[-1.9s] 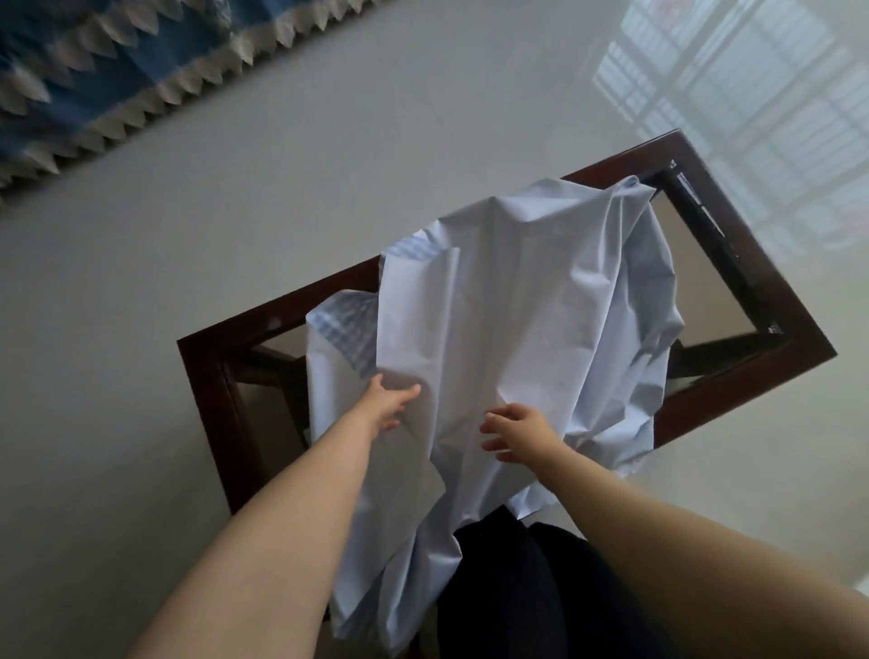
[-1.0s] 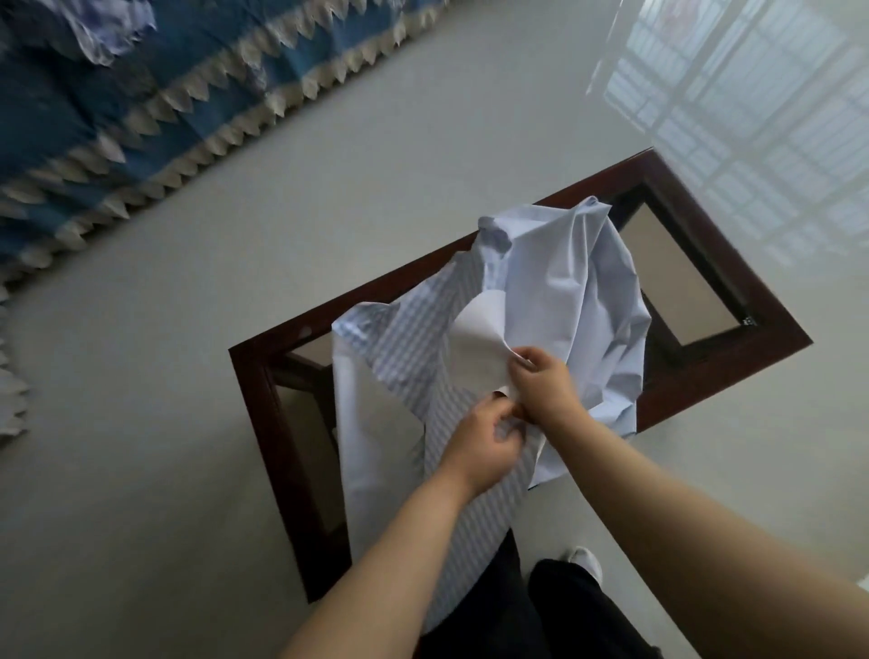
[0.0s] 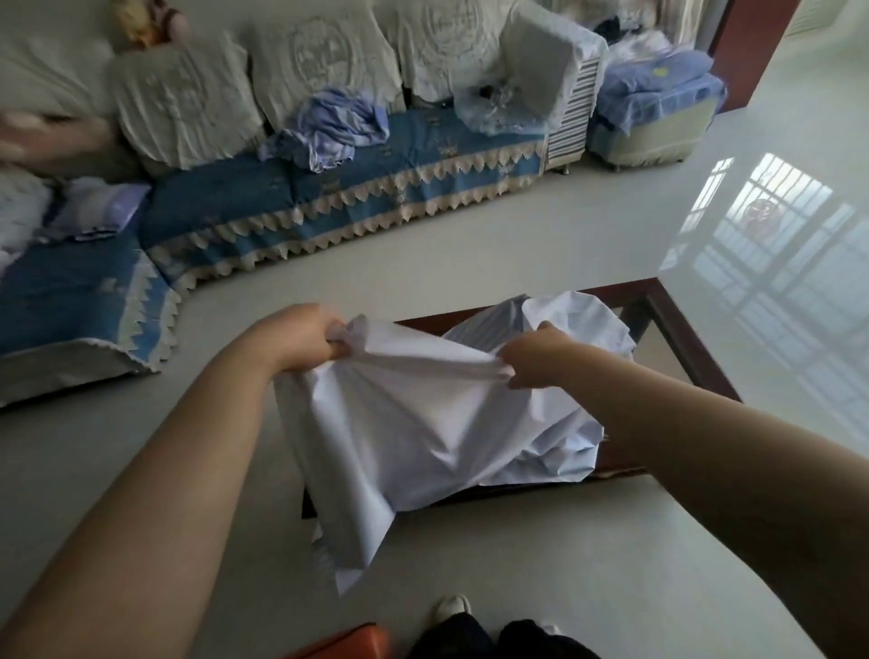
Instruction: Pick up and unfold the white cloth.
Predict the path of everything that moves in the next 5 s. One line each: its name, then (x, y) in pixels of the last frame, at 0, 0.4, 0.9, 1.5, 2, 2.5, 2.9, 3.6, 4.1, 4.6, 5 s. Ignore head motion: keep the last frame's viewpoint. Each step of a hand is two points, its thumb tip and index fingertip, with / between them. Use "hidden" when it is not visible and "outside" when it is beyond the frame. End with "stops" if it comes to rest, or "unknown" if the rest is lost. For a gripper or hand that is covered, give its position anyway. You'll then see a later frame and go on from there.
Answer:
white cloth with blue checked side: (441, 408) (368, 390) (364, 364) (513, 347) (693, 578) (607, 526) (659, 529) (624, 574) outside outside outside
left hand: (351, 348)/(334, 357) (311, 311)/(301, 248) (381, 219)/(367, 216) (496, 182)/(458, 178) (868, 547)/(865, 499) (602, 355)/(572, 356) (661, 616)/(688, 510) (631, 417)/(647, 333) outside outside unknown
right hand: (506, 379)/(503, 365) (439, 322)/(446, 318) (423, 335)/(458, 354) outside (737, 557)/(803, 438) (834, 586)/(812, 580) (670, 567)/(662, 548) (768, 562)/(757, 572) (803, 632)/(824, 610) outside unknown

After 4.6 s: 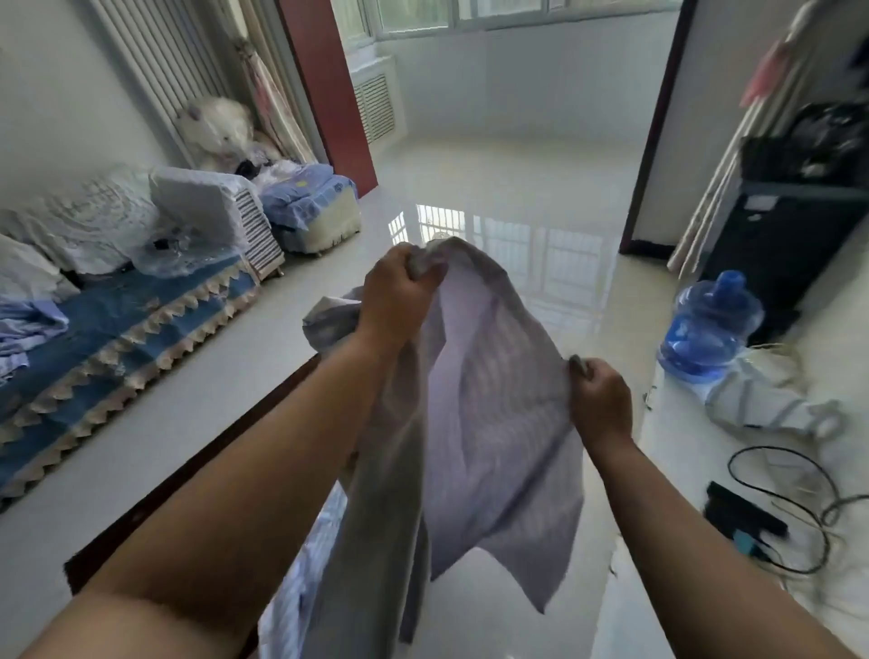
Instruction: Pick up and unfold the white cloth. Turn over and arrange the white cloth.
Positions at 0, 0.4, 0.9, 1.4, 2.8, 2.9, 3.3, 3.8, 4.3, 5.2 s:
white cloth with blue checked side: (455, 435) (569, 457) (524, 438) (464, 429) (428, 419) (427, 418) (431, 431) (449, 432) (457, 437) (458, 415)
left hand: (443, 261)/(427, 273) (621, 319)/(648, 222) (464, 290)/(470, 297) (483, 341)/(481, 334) (433, 331)/(434, 328) (431, 347)/(439, 339) (448, 363)/(455, 352) (486, 368)/(483, 370) (508, 366)/(489, 369) (446, 387)/(437, 387)
right hand: (573, 358)/(575, 389) (635, 308)/(628, 316) (594, 447)/(593, 450) (464, 342)/(475, 349) (431, 347)/(425, 353) (444, 345)/(428, 345) (465, 373)/(451, 368) (496, 364)/(489, 368) (511, 366)/(504, 378) (524, 328)/(508, 323)

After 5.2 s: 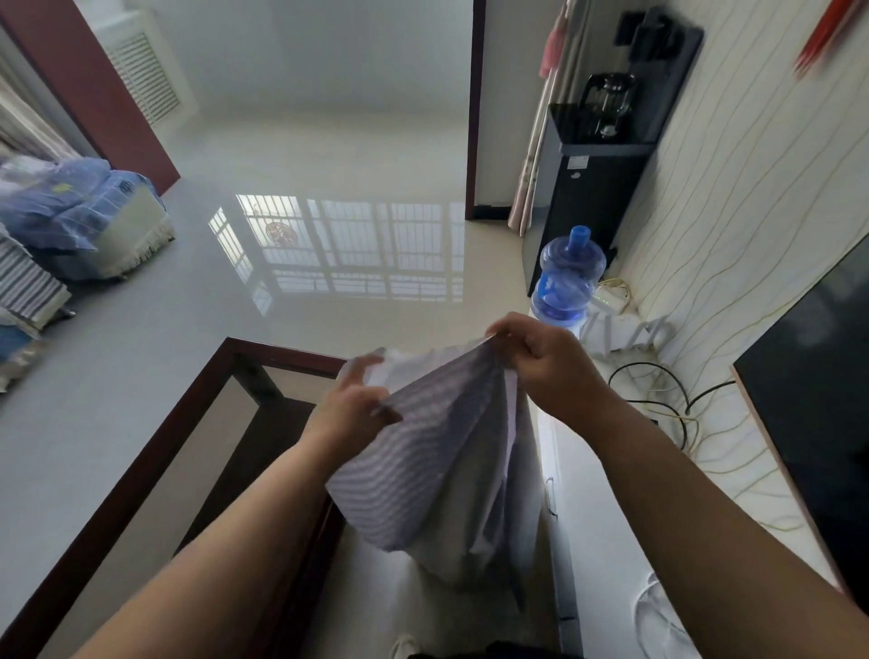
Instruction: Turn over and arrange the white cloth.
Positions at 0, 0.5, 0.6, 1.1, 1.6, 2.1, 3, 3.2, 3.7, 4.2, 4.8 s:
white cloth with blue checked side: (441, 455) (471, 474) (479, 461) (474, 387) (488, 367) (393, 363) (387, 360) (368, 359) (387, 368) (416, 388) (415, 377)
left hand: (404, 421)/(393, 424) (464, 426)/(461, 419) (449, 432)/(441, 422) (401, 272)/(391, 280) (401, 315)/(373, 314) (302, 142)/(297, 141) (266, 230)/(257, 223) (236, 169)/(232, 159) (255, 229)/(264, 215) (290, 270)/(281, 282) (286, 252)/(297, 266)
right hand: (500, 340)/(482, 339) (519, 341)/(505, 345) (537, 322)/(524, 327) (663, 219)/(651, 227) (686, 155)/(671, 132) (570, 280)/(560, 286) (592, 131)/(596, 133) (572, 194)/(573, 193) (595, 175)/(598, 180) (615, 167)/(614, 169) (609, 171)/(605, 172)

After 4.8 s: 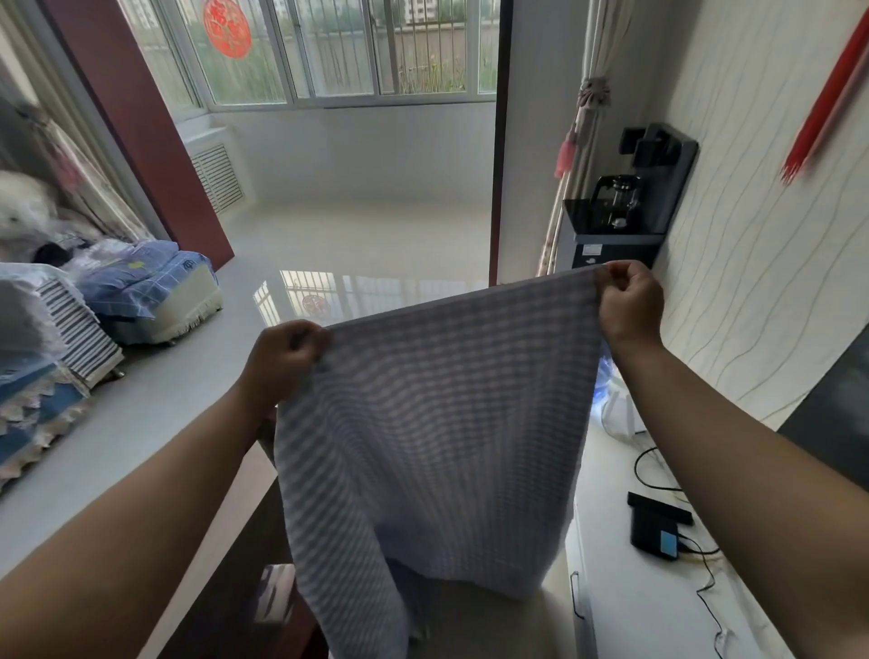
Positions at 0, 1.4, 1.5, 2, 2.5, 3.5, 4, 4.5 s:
white cloth with blue checked side: (428, 448) (463, 501) (472, 501) (494, 481) (499, 484) (488, 479) (470, 453) (472, 447)
left hand: (323, 333)/(331, 344) (427, 388)/(414, 371) (419, 387)/(398, 368) (406, 464)/(399, 468) (362, 467)/(358, 468) (292, 527)/(309, 524) (226, 346)/(202, 330) (214, 317)/(192, 327)
right hand: (603, 271)/(600, 271) (475, 346)/(464, 349) (477, 342)/(463, 339) (535, 311)/(524, 306) (589, 313)/(579, 310) (597, 330)/(586, 325) (615, 293)/(611, 286) (637, 294)/(627, 286)

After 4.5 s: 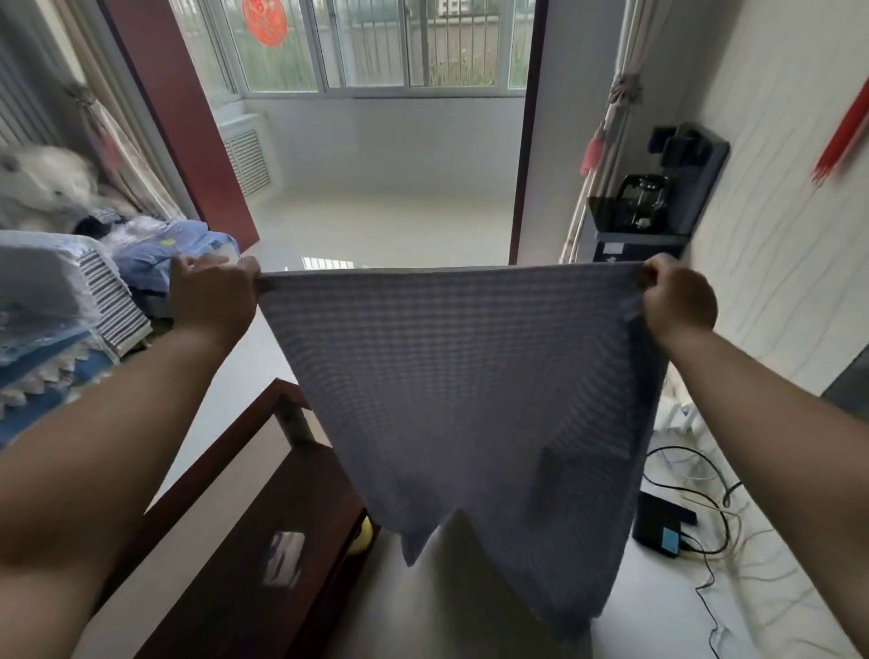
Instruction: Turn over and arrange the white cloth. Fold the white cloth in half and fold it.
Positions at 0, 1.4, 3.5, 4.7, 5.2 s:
white cloth with blue checked side: (482, 414) (426, 476) (417, 442) hidden hidden
left hand: (251, 279)/(231, 287) (466, 330)/(452, 276) (367, 369)/(344, 369) unknown
right hand: (651, 280)/(641, 273) (437, 353)/(432, 357) (440, 327)/(438, 327) unknown

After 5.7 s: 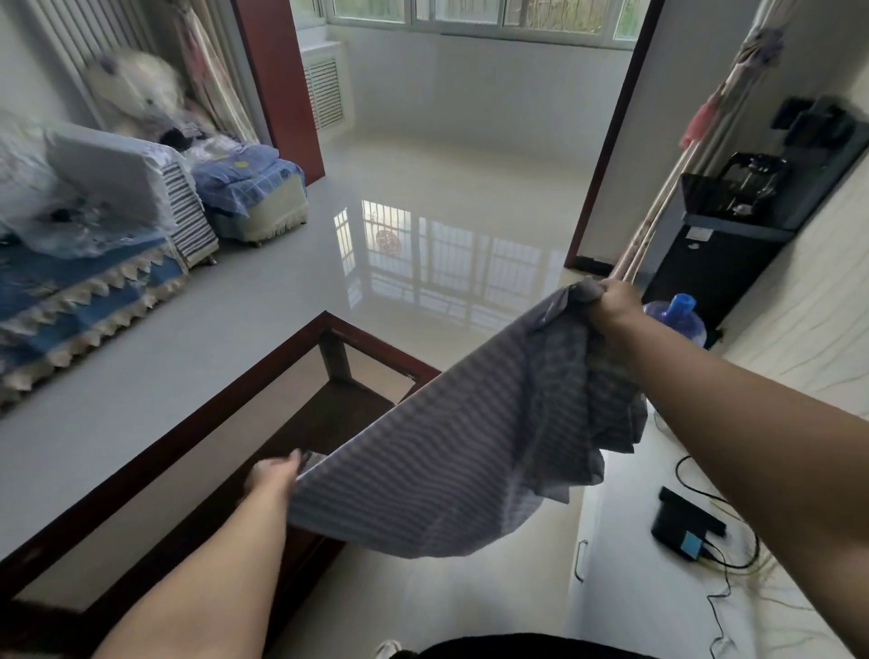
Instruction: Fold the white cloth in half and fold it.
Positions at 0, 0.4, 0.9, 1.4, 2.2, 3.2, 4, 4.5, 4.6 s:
white cloth with blue checked side: (482, 435) (498, 452) (498, 463) (502, 432) (540, 411) (546, 474) (528, 474) (578, 476) (572, 466)
left hand: (301, 455)/(289, 465) (521, 373)/(542, 308) (514, 355)/(505, 326) (445, 232)/(443, 231) (521, 255)/(525, 270) (576, 375)/(549, 311) (543, 376)/(547, 357) (540, 374)/(547, 381) (534, 354)/(525, 358)
right hand: (579, 291)/(572, 291) (511, 339)/(507, 339) (506, 357)/(512, 359) (619, 299)/(639, 281) (635, 326)/(636, 321) (558, 303)/(563, 299) (566, 368)/(563, 352) (710, 339)/(707, 321) (726, 333)/(730, 324)

